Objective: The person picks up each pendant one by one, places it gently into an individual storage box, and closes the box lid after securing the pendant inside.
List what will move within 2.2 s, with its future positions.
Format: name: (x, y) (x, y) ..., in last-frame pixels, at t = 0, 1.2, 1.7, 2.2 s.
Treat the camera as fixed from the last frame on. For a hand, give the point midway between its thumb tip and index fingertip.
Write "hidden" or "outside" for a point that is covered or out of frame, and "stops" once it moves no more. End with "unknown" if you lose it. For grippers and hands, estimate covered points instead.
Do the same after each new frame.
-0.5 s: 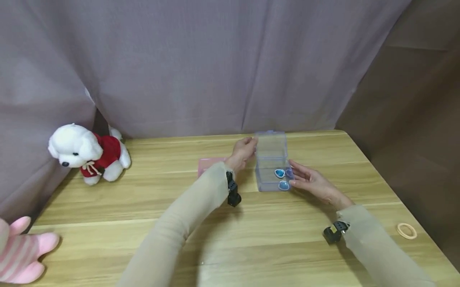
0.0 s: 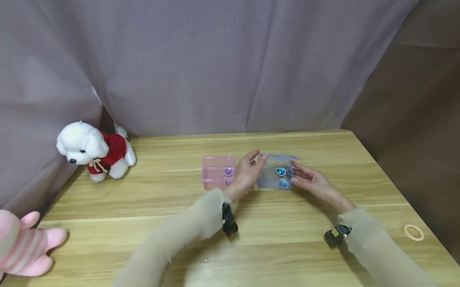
left hand: (270, 153) (268, 170) (268, 171) unknown

